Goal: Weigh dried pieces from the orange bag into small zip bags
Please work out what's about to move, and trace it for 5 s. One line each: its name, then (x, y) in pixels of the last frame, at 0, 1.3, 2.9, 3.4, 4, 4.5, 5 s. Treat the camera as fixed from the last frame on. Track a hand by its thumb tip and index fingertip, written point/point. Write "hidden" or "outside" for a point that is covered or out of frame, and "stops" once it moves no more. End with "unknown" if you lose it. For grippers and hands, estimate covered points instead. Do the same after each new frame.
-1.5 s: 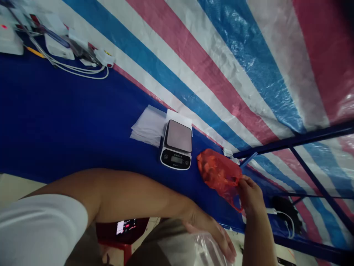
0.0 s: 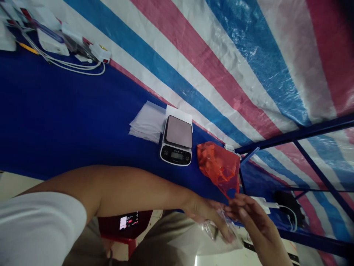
small clear zip bag: (207, 238) (206, 239) (222, 210) (185, 137) stops
pale dried slices: hidden hidden hidden hidden (216, 174) (213, 172) (211, 165)
left hand: (228, 254)/(237, 234) (222, 248)/(234, 225) (229, 222)/(235, 209) (179, 101)/(178, 98) (210, 227)/(202, 218) (212, 217)/(204, 211) (212, 217)/(203, 211)
right hand: (240, 208)/(236, 197) (221, 163)/(222, 156) (252, 225)/(258, 239) (206, 140)/(206, 152) (220, 167)/(220, 166) (215, 171)/(218, 168) (215, 168)/(217, 168)

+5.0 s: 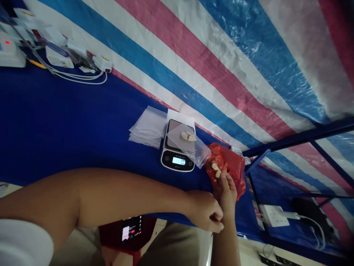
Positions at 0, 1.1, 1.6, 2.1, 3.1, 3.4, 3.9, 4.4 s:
left hand: (220, 231)/(210, 223) (218, 230)/(215, 230) (240, 233)/(213, 218) (232, 227)/(213, 223) (231, 223)/(215, 224) (221, 216)/(220, 227) (217, 223)/(212, 223) (214, 214)/(211, 216)

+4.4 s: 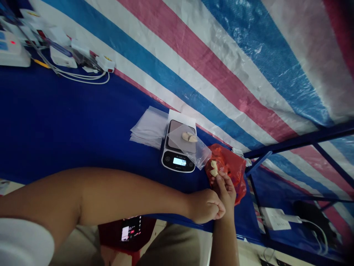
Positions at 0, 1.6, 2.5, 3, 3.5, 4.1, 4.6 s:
pale dried slices: (213, 168) (213, 168) (208, 161) (196, 148) (184, 141) stops
left hand: (214, 215)/(211, 218) (225, 231)/(209, 227) (224, 259)/(214, 246) outside/(210, 247) (218, 265)/(208, 247) outside/(207, 249) (220, 264)/(207, 247)
right hand: (217, 175)/(218, 173) (216, 175)/(218, 173) (210, 171)/(212, 168) (202, 157)/(206, 157) (200, 156)/(206, 156) (206, 158)/(212, 177) (210, 157)/(214, 174)

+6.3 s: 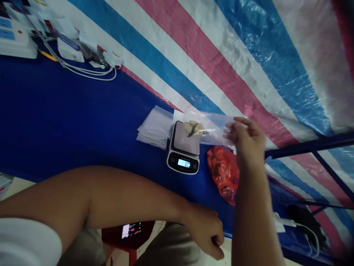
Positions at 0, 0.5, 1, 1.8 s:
small clear zip bag: (207, 128) (194, 139) stops
left hand: (218, 265)/(207, 248) outside/(212, 251) (251, 265)/(227, 223) outside/(215, 257)
right hand: (234, 124)/(234, 121) (222, 153)/(225, 171) (224, 157)/(225, 175) (220, 156)/(221, 173)

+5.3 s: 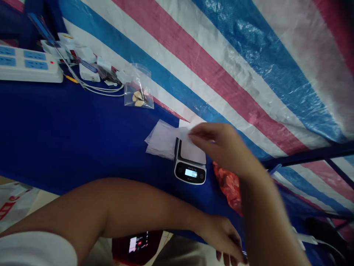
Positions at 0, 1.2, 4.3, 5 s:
small clear zip bag: (180, 140) (211, 254) (212, 249) (212, 250)
left hand: outside/(242, 263) outside outside/(252, 260) outside/(251, 259)
right hand: (190, 140)/(187, 142) (238, 234)/(232, 237) unknown

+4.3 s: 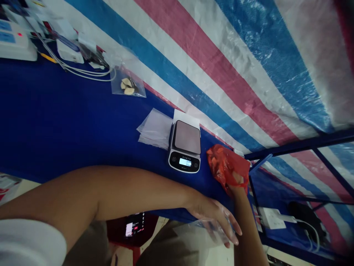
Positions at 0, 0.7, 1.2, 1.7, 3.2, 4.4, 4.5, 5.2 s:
small clear zip bag: (204, 231) (204, 231) (203, 232) (206, 229) (207, 227) (209, 226) (209, 226) (197, 136)
pale dried slice: hidden hidden hidden hidden (194, 234) (198, 228) (198, 226) hidden
small brown dried piece: hidden hidden hidden hidden (210, 181) (210, 181) (209, 181) (212, 188)
left hand: (239, 249)/(240, 238) (238, 249)/(239, 238) (238, 246)/(239, 237) (231, 246)/(239, 224) (233, 244)/(237, 221) (224, 246)/(241, 232) (223, 245)/(240, 233) (206, 168)/(223, 153)

